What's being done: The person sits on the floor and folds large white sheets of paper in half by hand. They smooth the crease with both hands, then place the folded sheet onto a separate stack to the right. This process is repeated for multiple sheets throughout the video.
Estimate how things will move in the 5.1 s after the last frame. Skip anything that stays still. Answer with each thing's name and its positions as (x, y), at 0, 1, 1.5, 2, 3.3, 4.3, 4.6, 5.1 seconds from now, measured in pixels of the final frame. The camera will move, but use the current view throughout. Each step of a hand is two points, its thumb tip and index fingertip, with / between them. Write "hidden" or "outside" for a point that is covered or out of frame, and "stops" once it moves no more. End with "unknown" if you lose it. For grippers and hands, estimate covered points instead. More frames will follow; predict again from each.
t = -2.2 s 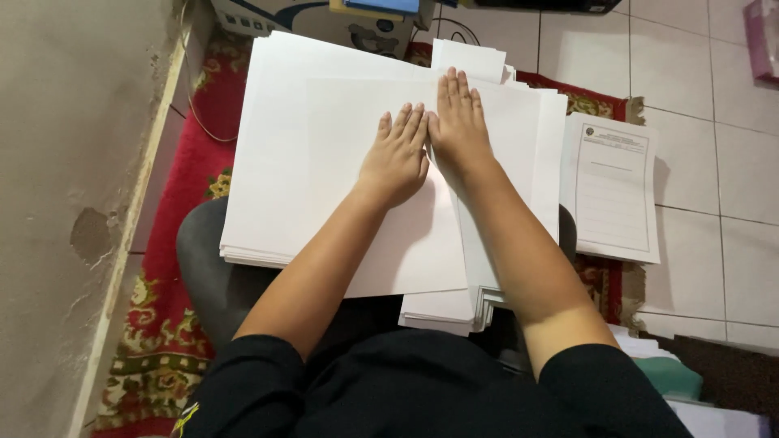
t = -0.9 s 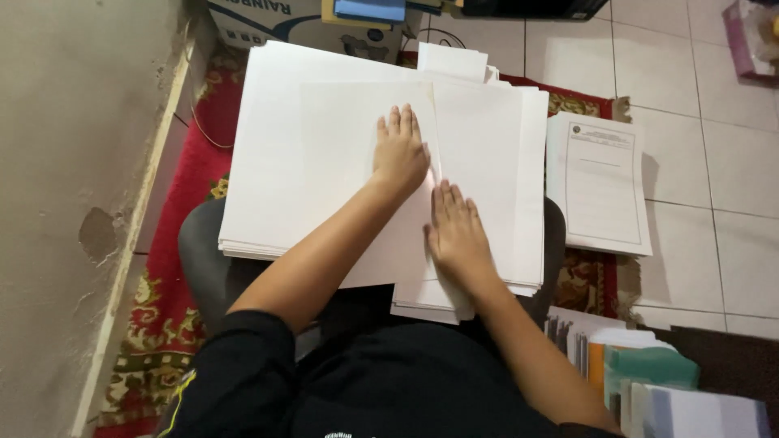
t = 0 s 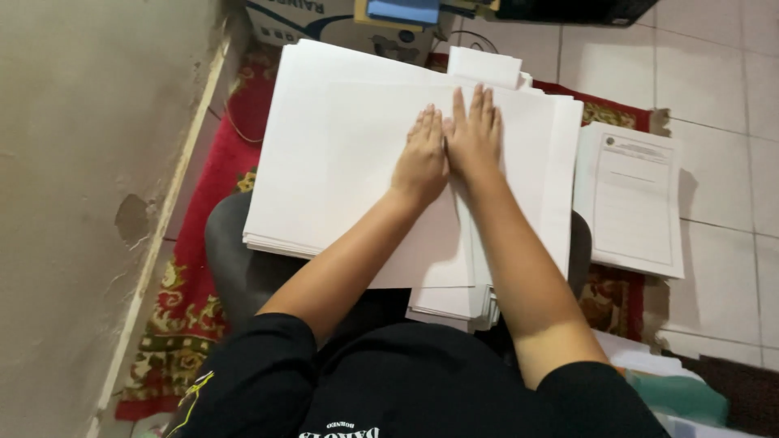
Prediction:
white printed folder sheet: (399, 185) (399, 176) (461, 103) (509, 166) (633, 177) (638, 175) (633, 186) (633, 186)
white printed folder sheet: (304, 152) (304, 152) (304, 152) (304, 152) (304, 152) (304, 152) (304, 152) (416, 149)
left hand: (443, 148)/(438, 114) (438, 138)/(458, 111) (486, 239)/(484, 185) (497, 219)/(475, 228) (504, 180)/(515, 161) (501, 178)/(512, 160) (495, 184)/(509, 164) (429, 225)/(444, 198)
right hand: (445, 116)/(459, 88) (458, 230)/(458, 220) (553, 246)/(533, 212) (581, 264)/(560, 260) (617, 231)/(629, 237) (631, 223)/(640, 240) (600, 256)/(606, 252) (446, 306)/(448, 260)

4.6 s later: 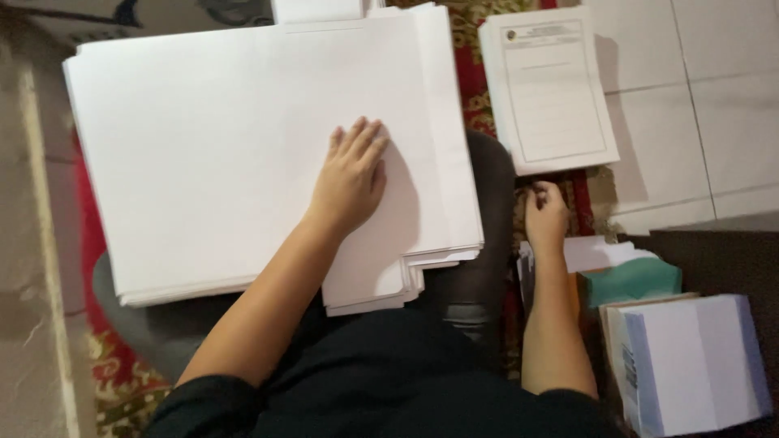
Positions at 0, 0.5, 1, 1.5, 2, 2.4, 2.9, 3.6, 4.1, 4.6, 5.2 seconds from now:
white printed folder sheet: (274, 152) (299, 133) (298, 138) (299, 139) (306, 137) (302, 137) (305, 140) (294, 145) (288, 147) (278, 150) (243, 147)
left hand: (381, 165)/(388, 138) (320, 238)/(323, 205) (307, 257)/(305, 216) (303, 250)/(298, 214) (314, 258)/(302, 237) (311, 249)/(301, 205) (307, 249)/(304, 205) (309, 246)/(306, 202) (326, 243)/(308, 198) (361, 264)/(346, 218) (340, 270)/(320, 225)
right hand: (532, 193)/(537, 186) (370, 314)/(351, 270) (364, 323)/(351, 286) (369, 250)/(373, 255) (343, 235)/(345, 218) (347, 231)/(353, 191) (332, 223)/(331, 177) (363, 210)/(368, 166) (373, 206)/(389, 164) (454, 209)/(454, 190) (418, 232)/(446, 163)

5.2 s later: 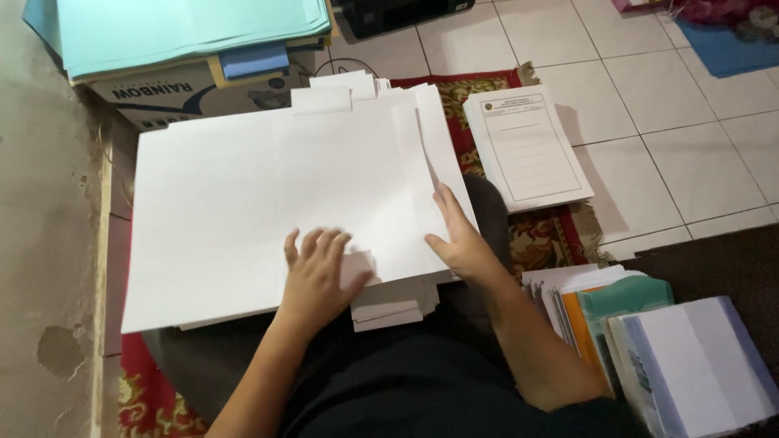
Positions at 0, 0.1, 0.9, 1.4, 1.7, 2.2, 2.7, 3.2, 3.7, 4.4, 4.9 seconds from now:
white printed folder sheet: (280, 207) (273, 204) (260, 214) (258, 215) (261, 208) (259, 217) (264, 218) (294, 233) (332, 207) (336, 225) (339, 227)
left hand: (368, 275)/(352, 238) (392, 306)/(367, 233) (353, 297)/(381, 265) (358, 292)/(382, 255) (352, 312)/(388, 283) (343, 315)/(380, 281) (349, 317)/(383, 283) (340, 324)/(365, 300) (232, 210)/(226, 197) (268, 222)/(253, 200) (280, 222)/(257, 199)
right hand: (429, 241)/(444, 186) (423, 232)/(443, 178) (394, 236)/(387, 211) (378, 234)/(384, 198) (388, 250)/(394, 211) (375, 182)/(387, 150) (382, 176)/(394, 144) (441, 160)/(446, 136) (419, 171)/(436, 146) (323, 179)/(339, 145) (374, 200)/(394, 166)

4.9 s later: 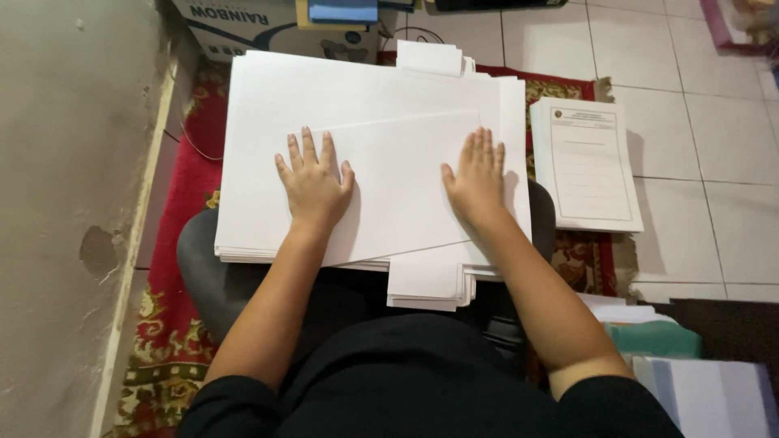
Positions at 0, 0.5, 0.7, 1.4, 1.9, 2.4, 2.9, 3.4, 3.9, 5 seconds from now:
white printed folder sheet: (402, 185) (399, 190) (401, 187) (401, 189) (399, 182) (399, 193) (396, 187) (410, 170) (402, 190) (398, 181)
left hand: (346, 166)/(327, 137) (336, 166)/(312, 137) (339, 163)/(312, 136) (340, 179)/(318, 149) (357, 189)/(329, 159) (371, 144)/(363, 116) (299, 178)/(281, 151) (377, 141)/(376, 110) (329, 135)/(313, 109) (375, 186)/(363, 155)
right hand: (443, 166)/(471, 136) (389, 141)/(415, 106) (450, 148)/(473, 119) (452, 151)/(472, 120) (465, 166)/(482, 135) (390, 139)/(412, 106) (467, 194)/(483, 161) (381, 138)/(386, 105) (456, 141)/(477, 114) (381, 189)/(390, 150)

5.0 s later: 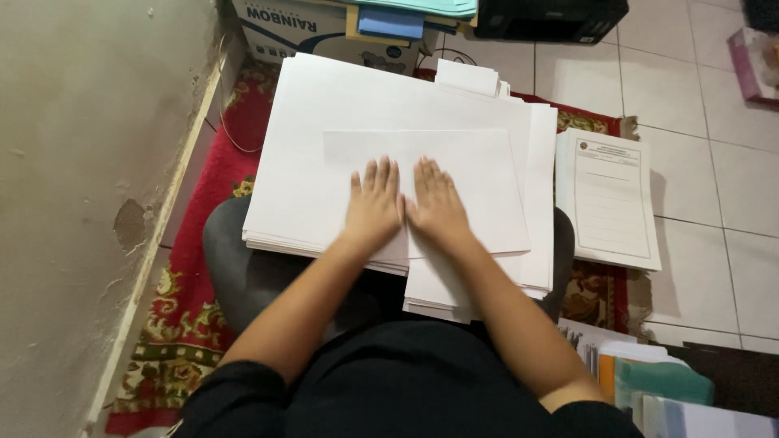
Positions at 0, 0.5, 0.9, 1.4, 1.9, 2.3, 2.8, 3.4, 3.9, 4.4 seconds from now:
white printed folder sheet: (424, 195) (424, 207) (421, 209) (421, 200) (420, 203) (421, 200) (514, 185) (540, 162) (640, 178) (604, 193)
left hand: (402, 197)/(393, 166) (382, 142)/(374, 118) (362, 227)/(359, 195) (391, 164)/(399, 136) (370, 205)/(363, 174) (377, 251)/(370, 212) (445, 217)/(452, 200) (511, 209)/(514, 214) (486, 228)/(489, 193) (481, 227)/(489, 195)
right hand: (406, 201)/(419, 165) (440, 147)/(461, 115) (483, 235)/(504, 203) (404, 169)/(419, 133) (482, 222)/(511, 197) (505, 221)/(543, 200) (659, 239)/(598, 221) (542, 272)/(542, 267) (631, 240)/(638, 243) (605, 247)/(615, 256)

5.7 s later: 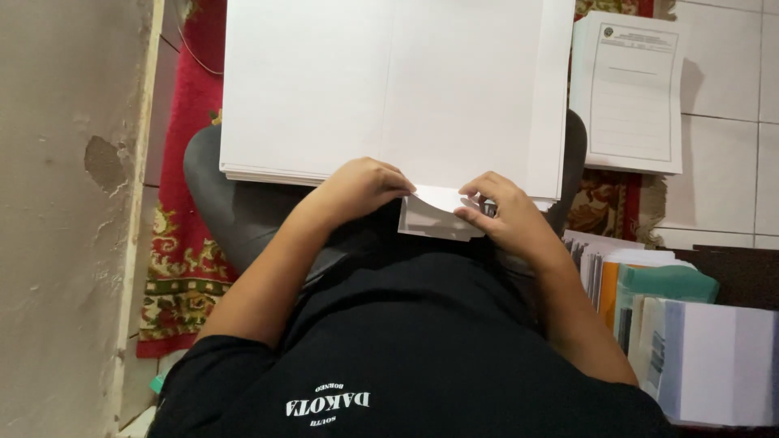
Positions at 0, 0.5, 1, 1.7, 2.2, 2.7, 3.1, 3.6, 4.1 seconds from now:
white printed folder sheet: (389, 79) (388, 84) (386, 84) (382, 86) (380, 83) (358, 92) (369, 84) (333, 70) (313, 73)
left hand: (405, 195)/(408, 194) (412, 180)/(413, 141) (411, 173)/(413, 132) (406, 170)/(412, 128) (410, 171)/(417, 130) (423, 175)/(432, 136) (458, 181)/(472, 153) (423, 173)/(470, 130) (413, 181)/(448, 148)
right hand: (457, 210)/(461, 198) (463, 162)/(466, 155) (436, 165)/(453, 125) (411, 153)/(414, 107) (421, 147)/(425, 106) (503, 139)/(516, 106) (552, 141)/(559, 131) (507, 146)/(514, 105) (460, 146)/(463, 110)

